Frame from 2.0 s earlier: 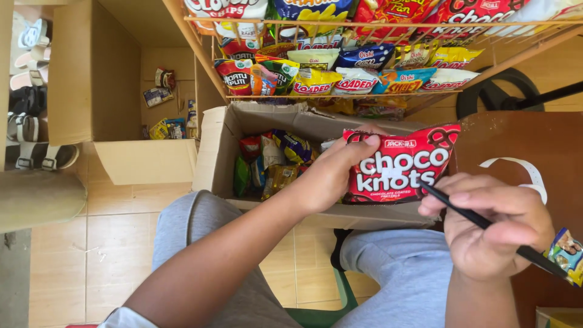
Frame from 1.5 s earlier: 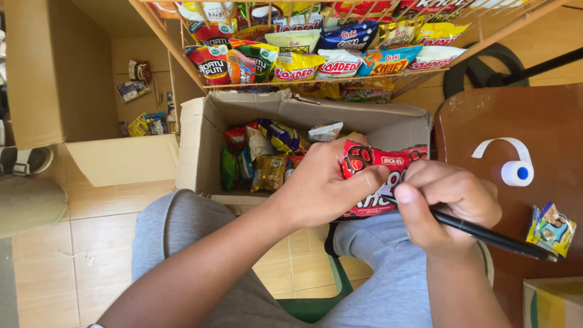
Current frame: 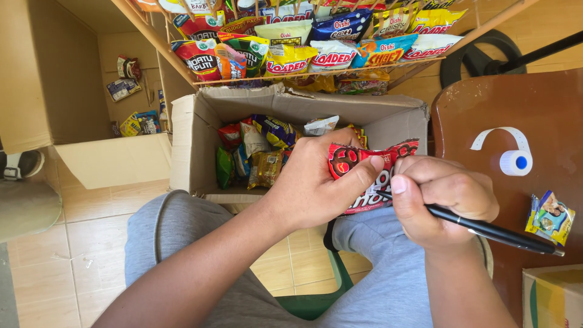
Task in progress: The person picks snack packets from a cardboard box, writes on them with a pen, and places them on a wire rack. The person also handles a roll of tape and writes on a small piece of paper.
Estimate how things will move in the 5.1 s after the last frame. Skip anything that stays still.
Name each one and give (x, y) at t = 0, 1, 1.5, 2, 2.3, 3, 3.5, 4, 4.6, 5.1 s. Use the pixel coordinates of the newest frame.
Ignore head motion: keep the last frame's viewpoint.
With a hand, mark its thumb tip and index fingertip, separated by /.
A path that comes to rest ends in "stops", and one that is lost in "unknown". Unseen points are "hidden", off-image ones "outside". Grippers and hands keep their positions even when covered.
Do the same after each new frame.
red Choco Knots snack packet: (372, 175) (372, 174) (376, 168) (370, 158) (412, 130) hidden outside stops
black pen: (474, 225) (471, 227) (524, 191) (454, 157) (528, 151) hidden hidden (542, 133) (544, 218) (492, 169)
left hand: (377, 164)/(356, 172) (378, 164)/(356, 170) (382, 156)/(357, 164) (376, 149)/(368, 134) (388, 150)/(361, 94) unknown
right hand: (393, 173)/(420, 197) (394, 172)/(418, 195) (499, 167)/(496, 177) (402, 156)/(390, 129) (444, 134)/(447, 104) unknown

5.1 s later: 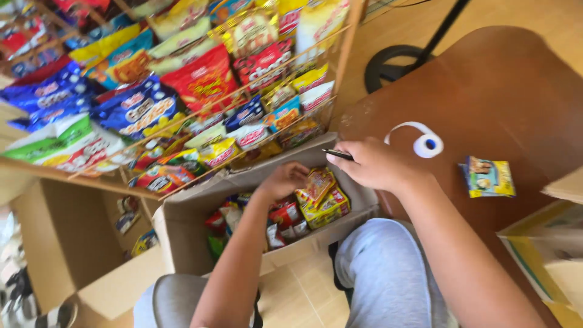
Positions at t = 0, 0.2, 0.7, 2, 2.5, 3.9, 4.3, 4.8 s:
red Choco Knots snack packet: hidden hidden hidden (276, 169) (384, 156) (411, 143) stops
black pen: (341, 155) (291, 166) (277, 210) (295, 138) (408, 142) (430, 156) (435, 165) (442, 165)
white label tape roll with blue core: (428, 145) (428, 145) (428, 145) (428, 145) (428, 145) (405, 137) (403, 134) (408, 133)
left hand: (305, 183)/(307, 174) (266, 207)/(266, 199) (257, 244)/(264, 231) (273, 167)/(270, 159) (343, 143)/(338, 136) (404, 151)/(403, 151) (417, 157)/(413, 158) (430, 159)/(427, 156)
right hand: (331, 156)/(339, 156) (293, 171)/(303, 170) (280, 221)/(290, 222) (290, 160)/(284, 148) (385, 150)/(388, 146) (410, 158)/(410, 157) (413, 170)/(414, 165) (423, 167)/(422, 163)

